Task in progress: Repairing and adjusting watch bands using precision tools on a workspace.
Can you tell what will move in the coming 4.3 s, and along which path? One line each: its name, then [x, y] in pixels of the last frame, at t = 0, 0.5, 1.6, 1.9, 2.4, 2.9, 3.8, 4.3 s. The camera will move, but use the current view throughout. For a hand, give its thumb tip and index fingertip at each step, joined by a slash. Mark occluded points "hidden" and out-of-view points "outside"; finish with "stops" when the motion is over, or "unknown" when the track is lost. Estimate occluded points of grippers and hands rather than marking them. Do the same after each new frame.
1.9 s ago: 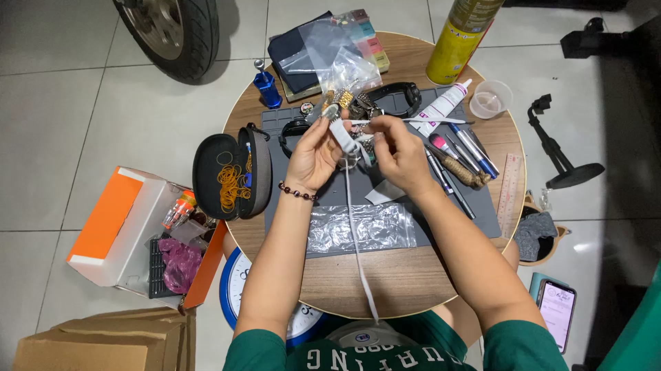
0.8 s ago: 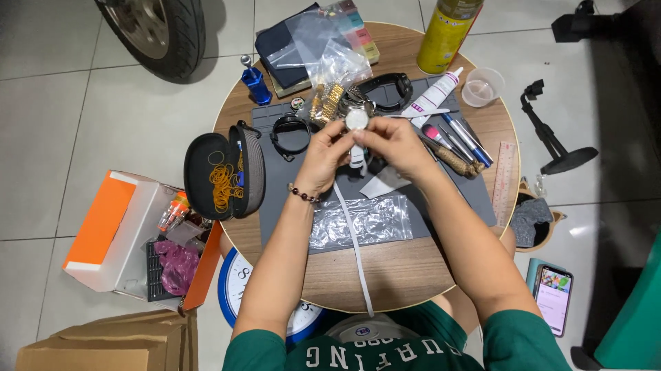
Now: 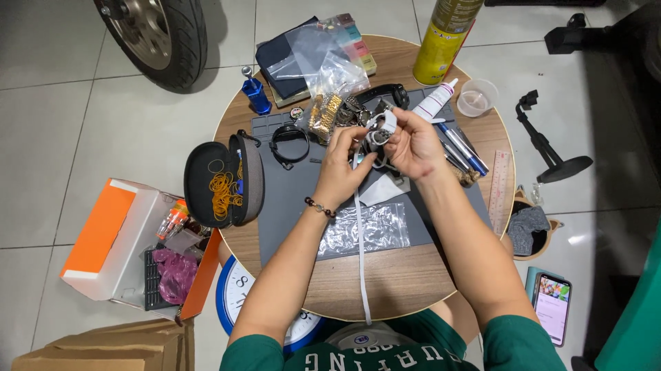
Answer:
silver metal-band watch with white dial: [382, 122] [407, 105] [436, 91] [408, 104] [383, 113] [414, 92] [430, 87] [454, 78]
long white shoelace: [358, 206] [378, 178] [376, 146] [403, 183] [397, 189] [396, 162] [359, 125] [391, 150]
left hand: [376, 155]/[368, 129] [370, 151]/[364, 158] [215, 151]/[237, 176] [353, 141]/[352, 131] [366, 152]/[364, 144] [341, 143]/[345, 138] [257, 131]/[261, 120] [327, 216]/[350, 207]
right hand: [393, 109]/[390, 117] [424, 93]/[416, 100] [454, 83]/[443, 88] [422, 91]/[416, 103] [386, 113]/[390, 121] [417, 95]/[413, 98] [432, 90]/[427, 92] [461, 81]/[456, 82]

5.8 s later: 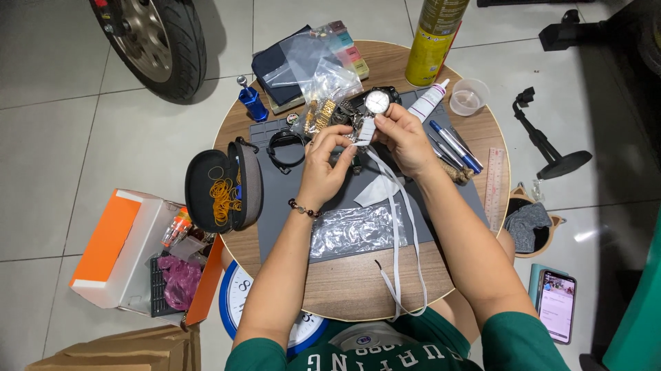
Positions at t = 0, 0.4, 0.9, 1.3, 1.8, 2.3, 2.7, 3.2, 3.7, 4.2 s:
silver metal-band watch with white dial: [373, 110] [380, 105] [415, 87] [426, 83] [433, 80] [453, 76] [449, 75] [441, 76] [436, 77] [430, 80]
long white shoelace: [390, 185] [386, 180] [376, 133] [357, 127] [357, 121] [405, 167] [405, 171] [404, 167] [400, 150] [399, 150]
narrow clear plastic zip bag: [356, 230] [356, 230] [336, 217] [370, 202] [373, 180] [373, 180] [373, 180] [307, 124] [264, 118] [297, 128]
left hand: [355, 147]/[352, 149] [359, 155]/[350, 165] [339, 167]/[343, 175] [285, 154]/[293, 160] [265, 147]/[273, 145] [332, 175]/[340, 189] [360, 174]/[356, 175] [289, 132]/[287, 138] [251, 125]/[249, 128] [274, 128]/[273, 130]
right hand: [376, 117]/[375, 119] [380, 110]/[379, 112] [422, 92]/[419, 94] [434, 87]/[428, 89] [441, 85]/[436, 88] [464, 80]/[459, 86] [460, 79]/[453, 84] [451, 79]/[444, 80] [446, 79]/[440, 83] [439, 83]/[434, 84]

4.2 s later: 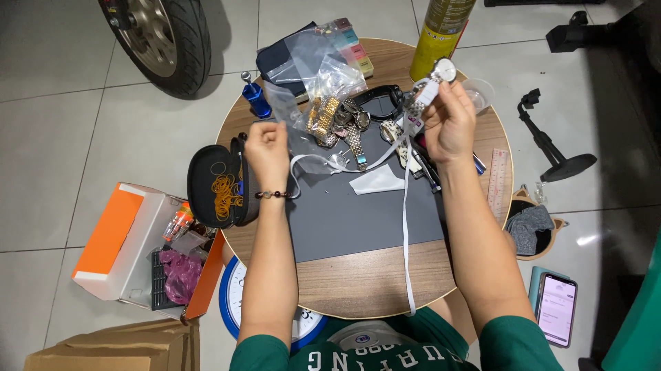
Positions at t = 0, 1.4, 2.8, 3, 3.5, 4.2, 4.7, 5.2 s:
silver metal-band watch with white dial: [436, 79] [389, 116] [395, 107] [410, 98] [452, 87] [378, 121] [381, 117] [392, 110]
long white shoelace: [403, 149] [389, 208] [394, 192] [398, 182] [384, 146] [400, 194] [399, 193] [382, 176]
narrow clear plastic zip bag: [302, 126] [296, 145] stops
left hand: [279, 125]/[278, 127] [404, 271]/[406, 285] [371, 154]/[373, 148] [372, 161]/[376, 158] [202, 249]/[225, 262] [365, 153]/[365, 134] [364, 152]/[366, 144] [360, 153]/[352, 173]
right hand: [446, 83]/[441, 84] [389, 121]/[389, 116] [391, 112]/[396, 103] [408, 102]/[413, 95] [454, 93]/[455, 87] [377, 129]/[382, 116] [376, 125]/[381, 111] [386, 117]/[392, 108]

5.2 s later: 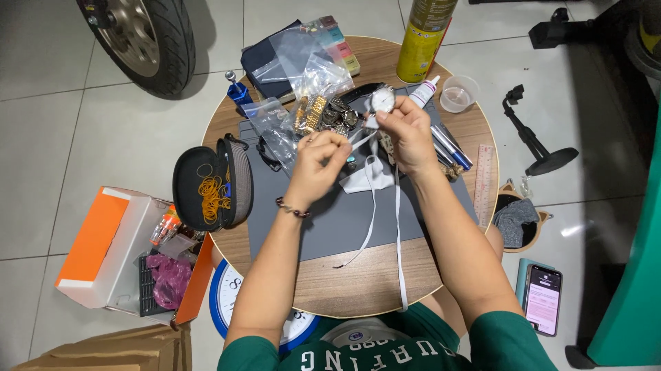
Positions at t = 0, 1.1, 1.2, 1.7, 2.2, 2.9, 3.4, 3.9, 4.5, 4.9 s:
silver metal-band watch with white dial: [380, 104] [392, 98] [388, 102] [362, 120] [368, 113] [392, 101] [394, 100] [383, 108] [366, 117] [361, 121]
long white shoelace: [372, 170] [377, 191] [373, 193] [368, 203] [371, 198] [337, 166] [352, 185] [354, 194] [353, 184] [348, 190]
left hand: [350, 148]/[342, 168] outside [290, 283]/[302, 267] [352, 147]/[349, 129] [345, 154]/[348, 140] [187, 279]/[190, 263] [158, 348]/[155, 329] [245, 260]/[257, 250] [362, 143]/[361, 135] [357, 147]/[358, 132]
right hand: [375, 111]/[380, 102] [389, 106]/[393, 99] [384, 107]/[388, 100] [362, 128]/[364, 114] [363, 122]/[365, 109] [389, 111]/[393, 102] [390, 109]/[394, 101] [379, 116]/[384, 105] [363, 124]/[369, 114] [368, 121]/[366, 118]

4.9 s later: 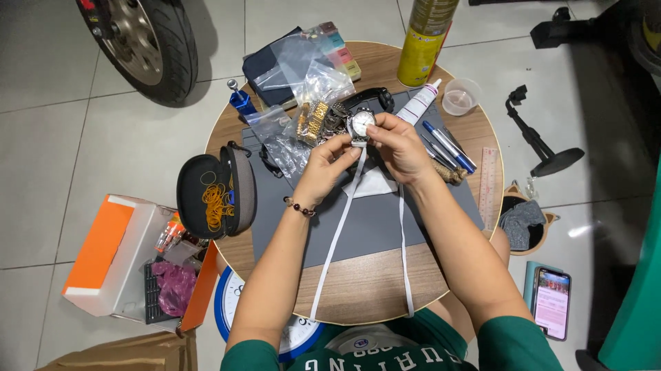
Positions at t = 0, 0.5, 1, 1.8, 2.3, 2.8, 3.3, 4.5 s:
silver metal-band watch with white dial: [362, 127] [359, 131] [354, 141] [341, 125] [343, 134] [346, 135] [326, 132] [341, 144]
long white shoelace: [350, 196] [351, 194] [352, 196] [332, 193] [338, 191] [346, 200] [341, 195] [348, 205]
left hand: [358, 152]/[359, 137] [352, 152]/[355, 133] [355, 155]/[361, 145] [327, 138]/[337, 125] [333, 139]/[347, 131] [349, 145]/[358, 140] [322, 135]/[330, 119] [338, 139]/[334, 121]
right hand: [368, 126]/[367, 123] [362, 129]/[361, 127] [357, 138]/[355, 136] [361, 130]/[366, 108] [347, 143]/[352, 124] [350, 143]/[353, 123] [344, 149]/[352, 134] [350, 146]/[343, 137]

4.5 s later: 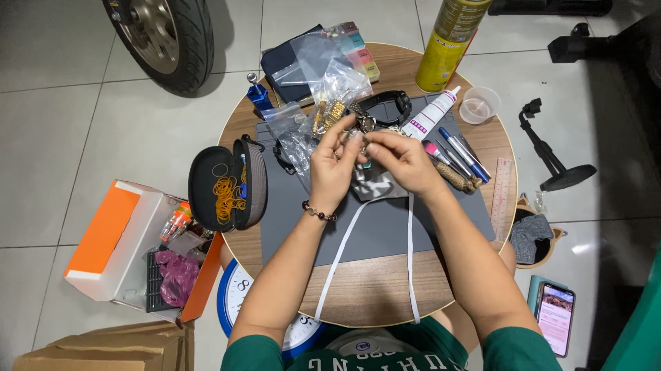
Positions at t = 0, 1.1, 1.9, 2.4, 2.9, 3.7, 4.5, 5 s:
silver metal-band watch with white dial: [358, 144] [373, 139] [375, 150] [368, 150] [373, 154] [366, 156] [388, 131] [356, 134]
long white shoelace: [362, 206] [374, 201] [370, 205] [372, 206] [370, 206] [371, 209] [377, 200] [348, 201]
left hand: [356, 139]/[354, 120] [370, 144]/[368, 131] [363, 143]/[373, 146] [356, 142]/[361, 143] [368, 149]/[374, 147] [363, 141]/[372, 128] [369, 153]/[365, 134] [344, 134]/[342, 117]
right hand: [368, 146]/[362, 137] [384, 135]/[376, 123] [381, 146]/[381, 127] [366, 155]/[379, 148] [375, 152]/[375, 139] [366, 153]/[365, 145] [409, 120]/[406, 119] [369, 147]/[377, 143]

